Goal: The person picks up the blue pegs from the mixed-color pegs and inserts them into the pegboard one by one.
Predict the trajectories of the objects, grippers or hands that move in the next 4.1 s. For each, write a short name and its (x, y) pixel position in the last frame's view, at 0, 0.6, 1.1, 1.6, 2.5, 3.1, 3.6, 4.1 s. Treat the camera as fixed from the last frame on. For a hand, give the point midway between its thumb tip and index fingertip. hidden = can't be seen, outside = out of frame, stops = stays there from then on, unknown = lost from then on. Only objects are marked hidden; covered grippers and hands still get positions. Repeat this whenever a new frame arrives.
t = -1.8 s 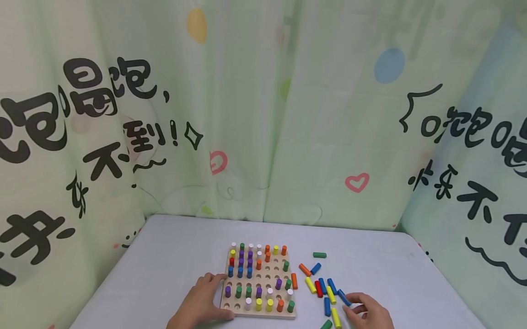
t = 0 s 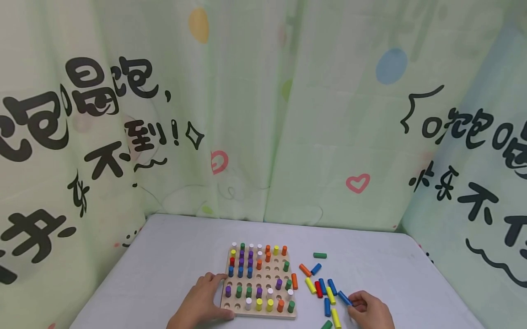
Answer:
blue wooden peg: (344, 298) (338, 295) (318, 287) (304, 280) (282, 277) (270, 275) (264, 275) (260, 275)
right hand: (353, 302) (345, 298) (327, 289) (313, 282) (292, 276) (282, 274) (275, 269) (270, 268)

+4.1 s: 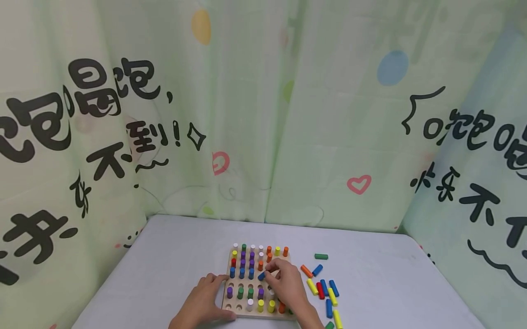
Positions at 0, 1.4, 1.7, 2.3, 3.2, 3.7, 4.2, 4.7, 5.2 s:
right hand: (272, 269) (291, 286) (301, 296) (318, 309) (334, 313) (333, 311) stops

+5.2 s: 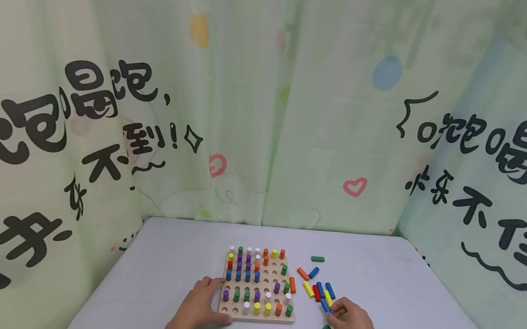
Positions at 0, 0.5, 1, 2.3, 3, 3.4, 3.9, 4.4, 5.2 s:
blue wooden peg: (325, 306) (321, 299) (310, 291) (280, 277) (272, 278) (268, 280) stops
right hand: (332, 311) (329, 305) (319, 294) (292, 279) (284, 275) (278, 273) (276, 271) stops

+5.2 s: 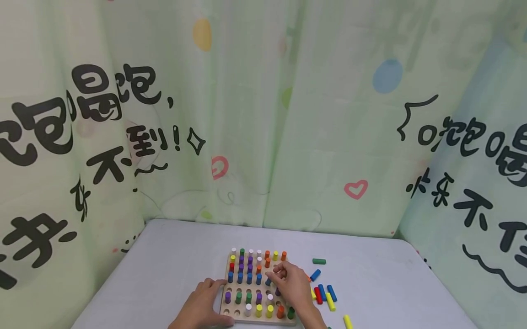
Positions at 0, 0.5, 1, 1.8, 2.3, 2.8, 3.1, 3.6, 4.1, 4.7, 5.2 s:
blue wooden peg: (322, 292) (322, 292) (322, 292) (322, 292) (322, 292) (320, 291) (321, 291) (322, 288) (317, 285) (308, 284) (300, 282)
right hand: (277, 270) (279, 272) (292, 278) (320, 290) (328, 292) (328, 292) (329, 293) (330, 291) (325, 288) (316, 286) (310, 283)

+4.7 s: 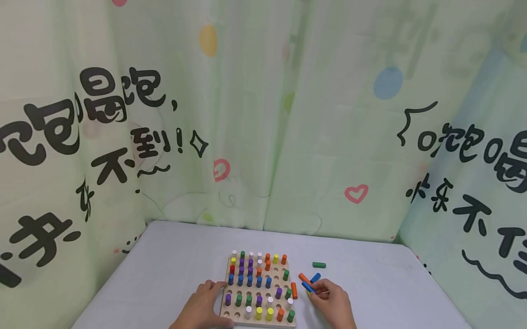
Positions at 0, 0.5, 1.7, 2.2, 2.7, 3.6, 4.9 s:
blue wooden peg: (308, 287) (300, 285) (279, 285) stops
right hand: (316, 289) (310, 285) (287, 276) (286, 274) (296, 278) (328, 286) (342, 296)

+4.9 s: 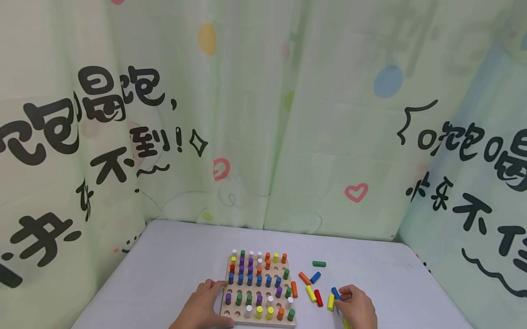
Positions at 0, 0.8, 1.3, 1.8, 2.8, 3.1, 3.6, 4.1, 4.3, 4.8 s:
blue wooden peg: (336, 293) (336, 292) (329, 290) (317, 287) (295, 284) (290, 285) (288, 284) stops
right hand: (342, 295) (344, 295) (337, 292) (326, 289) (306, 282) (303, 281) (299, 276) (300, 275) (303, 275) (311, 274)

